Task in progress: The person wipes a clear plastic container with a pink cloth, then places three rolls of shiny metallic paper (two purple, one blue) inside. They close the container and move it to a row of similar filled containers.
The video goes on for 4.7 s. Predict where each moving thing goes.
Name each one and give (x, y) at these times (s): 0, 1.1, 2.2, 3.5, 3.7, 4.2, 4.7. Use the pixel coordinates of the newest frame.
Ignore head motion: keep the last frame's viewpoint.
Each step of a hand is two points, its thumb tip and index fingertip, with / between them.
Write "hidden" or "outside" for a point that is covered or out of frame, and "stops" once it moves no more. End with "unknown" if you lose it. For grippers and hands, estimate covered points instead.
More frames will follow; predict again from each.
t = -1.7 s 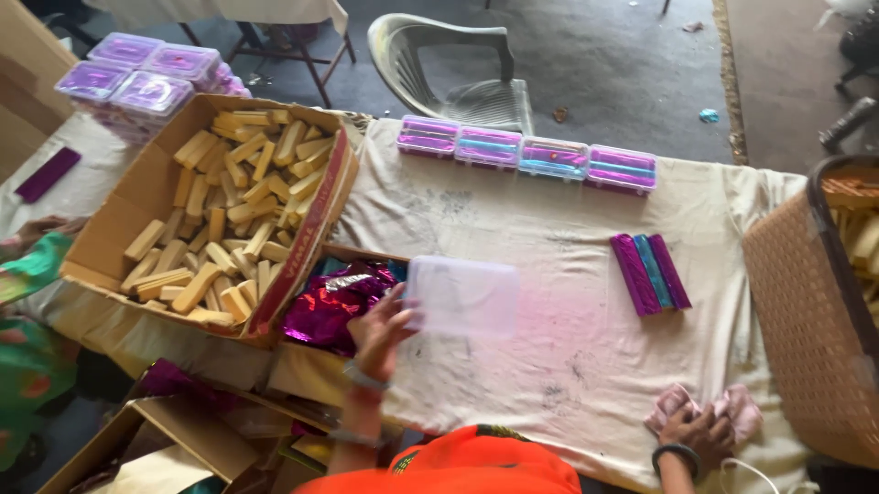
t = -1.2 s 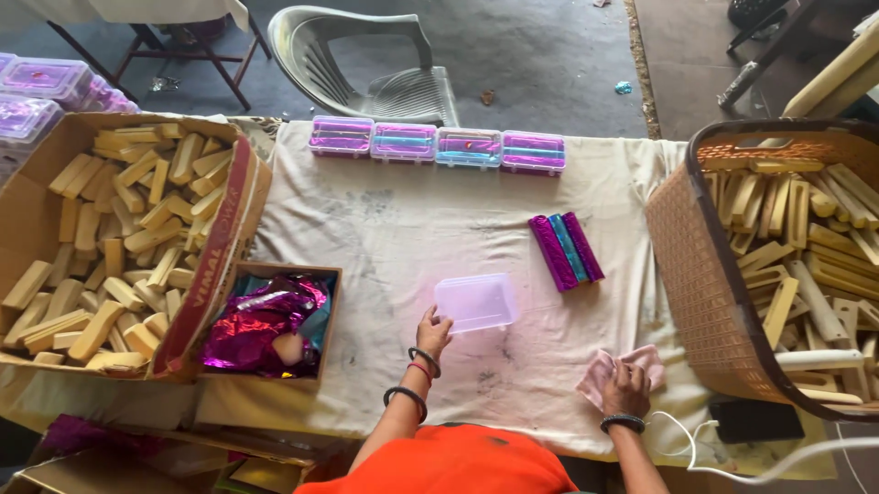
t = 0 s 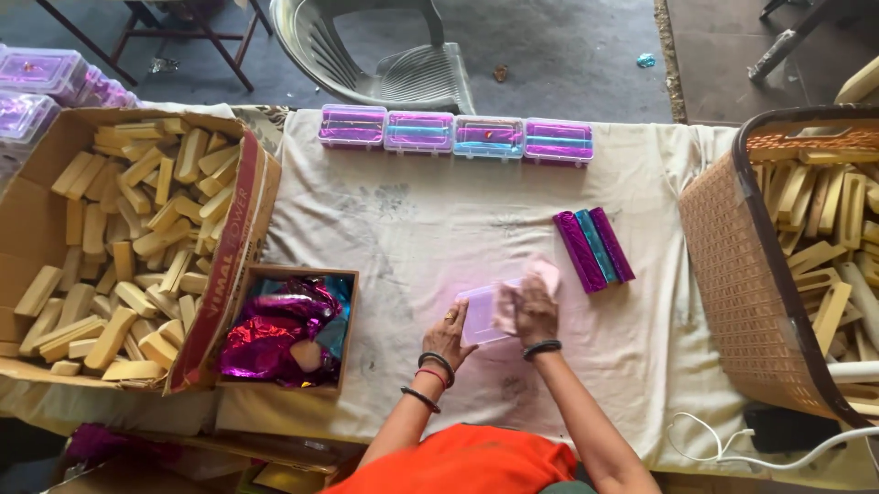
clear plastic hinged container: (486, 313) (512, 306) (503, 284) (520, 305) (500, 316) (521, 307) (507, 312)
pink cloth: (525, 295) (541, 316) (560, 274) (505, 292) (513, 285) (492, 290) (541, 303)
left hand: (477, 347)/(463, 296) (499, 328)/(472, 290) (488, 311)/(476, 283) (490, 340)/(464, 293) (491, 351)/(466, 295) (487, 350)/(463, 300) (493, 353)/(466, 293)
right hand: (508, 296)/(516, 280) (548, 310)/(556, 303) (567, 264)/(575, 270) (492, 319)/(494, 302) (492, 309)/(501, 289) (478, 316)/(479, 300) (536, 303)/(533, 294)

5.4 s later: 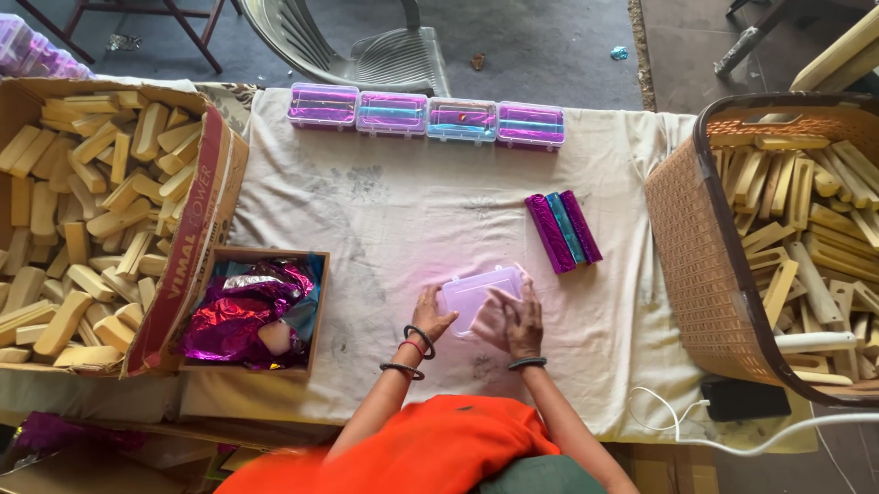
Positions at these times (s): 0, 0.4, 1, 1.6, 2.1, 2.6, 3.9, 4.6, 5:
clear plastic hinged container: (481, 298) (487, 291) (473, 295) (485, 292) (482, 292) (478, 297) (456, 280) (466, 303) (467, 289)
pink cloth: (500, 318) (517, 277) (491, 267) (515, 262) (513, 268) (501, 263) (459, 299) (482, 270) (491, 263)
left hand: (459, 313)/(441, 287) (469, 318)/(467, 278) (466, 322)/(458, 293) (470, 320)/(460, 296) (469, 320)/(458, 298) (467, 319)/(457, 299) (441, 287)/(436, 290) (464, 300)/(453, 276) (461, 309)/(449, 278)
right hand: (504, 303)/(523, 282) (536, 261)/(528, 261) (474, 290)/(478, 286) (531, 247)/(527, 244) (518, 257)/(509, 252) (503, 263)/(502, 251) (471, 301)/(463, 279) (472, 276)/(475, 258) (489, 257)/(487, 252)

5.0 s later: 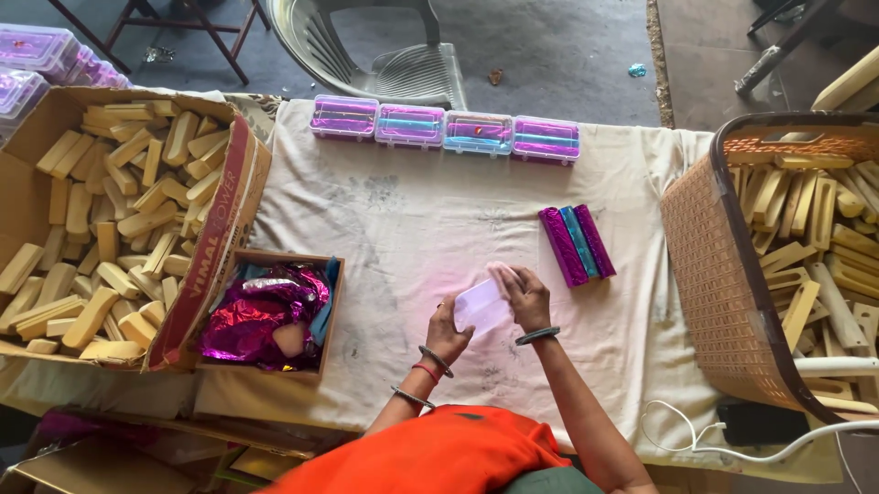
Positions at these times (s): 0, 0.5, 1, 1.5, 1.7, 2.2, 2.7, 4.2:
clear plastic hinged container: (481, 306) (469, 313) (472, 305) (469, 292) (458, 285) (468, 272) (462, 274) (480, 279)
pink cloth: (505, 281) (481, 295) (496, 291) (520, 267) (516, 294) (489, 299) (483, 313) (524, 267)
left hand: (475, 326)/(463, 295) (475, 326)/(460, 302) (482, 318)/(469, 287) (431, 284)/(428, 274) (420, 281)/(419, 279) (438, 286)/(443, 282) (433, 288)/(430, 289) (456, 284)/(446, 270)
right hand: (504, 275)/(501, 270) (479, 296)/(477, 292) (493, 284)/(489, 278) (517, 264)/(510, 252) (516, 280)/(510, 269) (490, 307)/(488, 282) (485, 317)/(481, 294) (518, 275)/(522, 263)

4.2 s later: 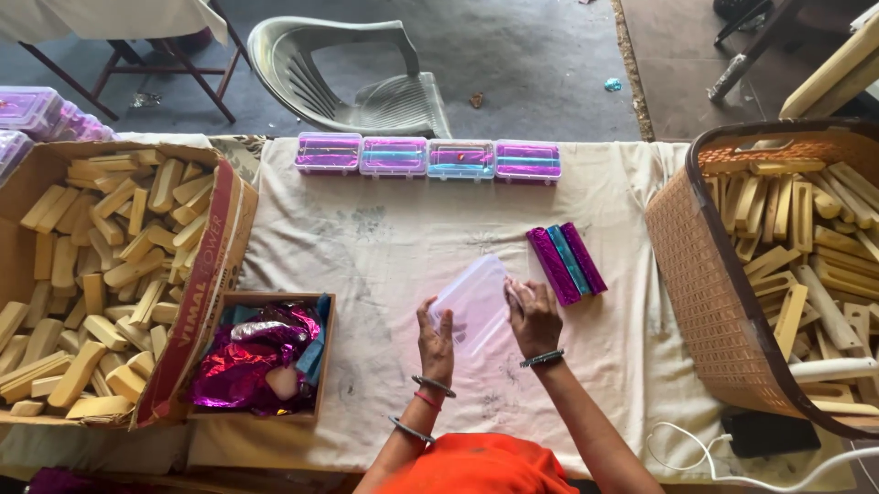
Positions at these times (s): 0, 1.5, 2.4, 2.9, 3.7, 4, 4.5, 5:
clear plastic hinged container: (472, 305) (485, 343) (475, 329) (472, 327) (484, 353) (484, 354) (483, 340) (479, 307)
pink cloth: (514, 295) (557, 360) (557, 360) (562, 321) (472, 302) (473, 308) (503, 290) (483, 312)
left hand: (449, 311)/(438, 297) (461, 351)/(440, 308) (435, 307)/(450, 310) (431, 309)/(452, 306) (459, 321)/(477, 316) (460, 323)/(479, 329) (451, 317)/(465, 300) (463, 311)/(469, 292)
right hand: (511, 298)/(514, 286) (506, 373)/(498, 333) (544, 306)/(544, 297) (561, 332)/(565, 313) (484, 304)/(482, 290) (481, 310)/(471, 296) (504, 295)/(498, 283) (489, 322)/(484, 314)

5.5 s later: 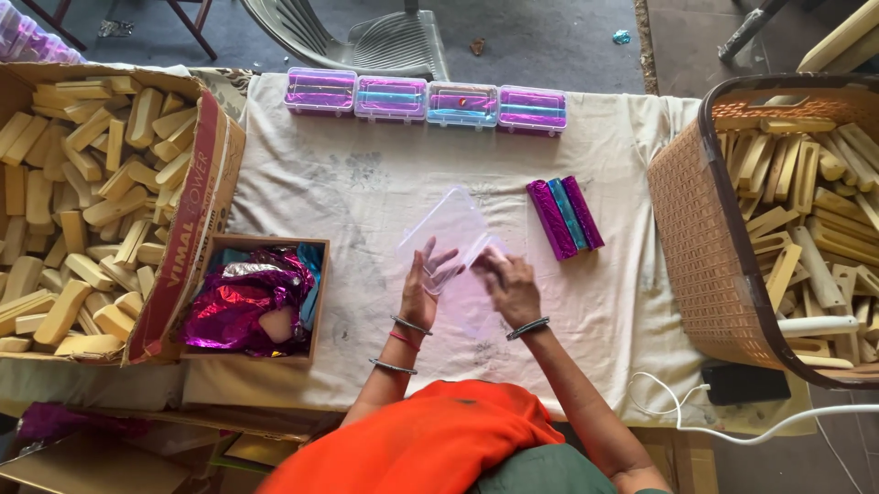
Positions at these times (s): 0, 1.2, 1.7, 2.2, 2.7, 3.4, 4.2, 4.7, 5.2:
clear plastic hinged container: (459, 252) (458, 249) (457, 242) (459, 247) (478, 252) (477, 270) (464, 261) (434, 254) (454, 257)
pink cloth: (485, 259) (457, 296) (465, 289) (456, 297) (488, 278) (465, 357) (462, 322) (459, 295) (465, 293)
left hand: (415, 252)/(435, 238) (414, 248)/(438, 235) (443, 269)/(443, 252) (449, 264)/(447, 251) (459, 269)/(456, 267) (462, 280)/(456, 274) (443, 265)/(446, 271) (413, 261)/(427, 263) (437, 267)/(449, 267)
right hand: (488, 272)/(491, 256) (446, 319)/(447, 297) (452, 309)/(454, 285) (438, 307)/(437, 288) (475, 283)/(478, 272) (445, 333)/(446, 333) (441, 331)/(436, 315) (462, 312)/(471, 276) (466, 292)/(481, 266)

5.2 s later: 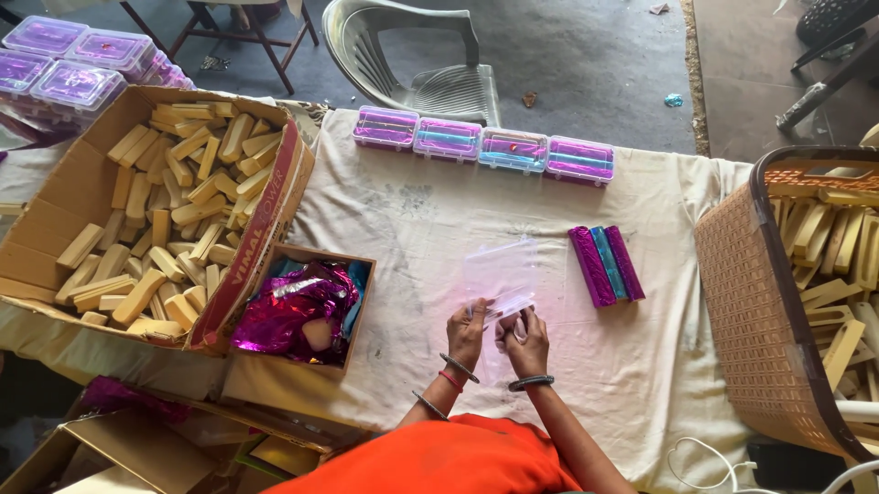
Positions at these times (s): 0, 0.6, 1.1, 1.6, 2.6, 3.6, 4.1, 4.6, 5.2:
clear plastic hinged container: (500, 291) (496, 283) (515, 297) (535, 296) (493, 306) (470, 282) (545, 317) (496, 281) (509, 284)
pink cloth: (510, 325) (506, 320) (479, 366) (500, 349) (540, 317) (512, 363) (526, 356) (602, 306) (530, 315)
left hand: (482, 299)/(494, 300) (477, 292)/(492, 291) (494, 293)/(501, 298) (519, 305)/(512, 312) (453, 285)/(472, 295) (433, 289)/(451, 286) (503, 295)/(513, 288) (463, 282)/(473, 274) (490, 301)/(500, 293)
right hand: (507, 328)/(525, 304) (505, 318)/(514, 297) (477, 366)/(471, 357) (502, 344)/(501, 338) (554, 298)/(542, 288) (514, 354)/(515, 343) (561, 313)/(541, 296) (628, 292)/(605, 283) (535, 317)/(537, 295)

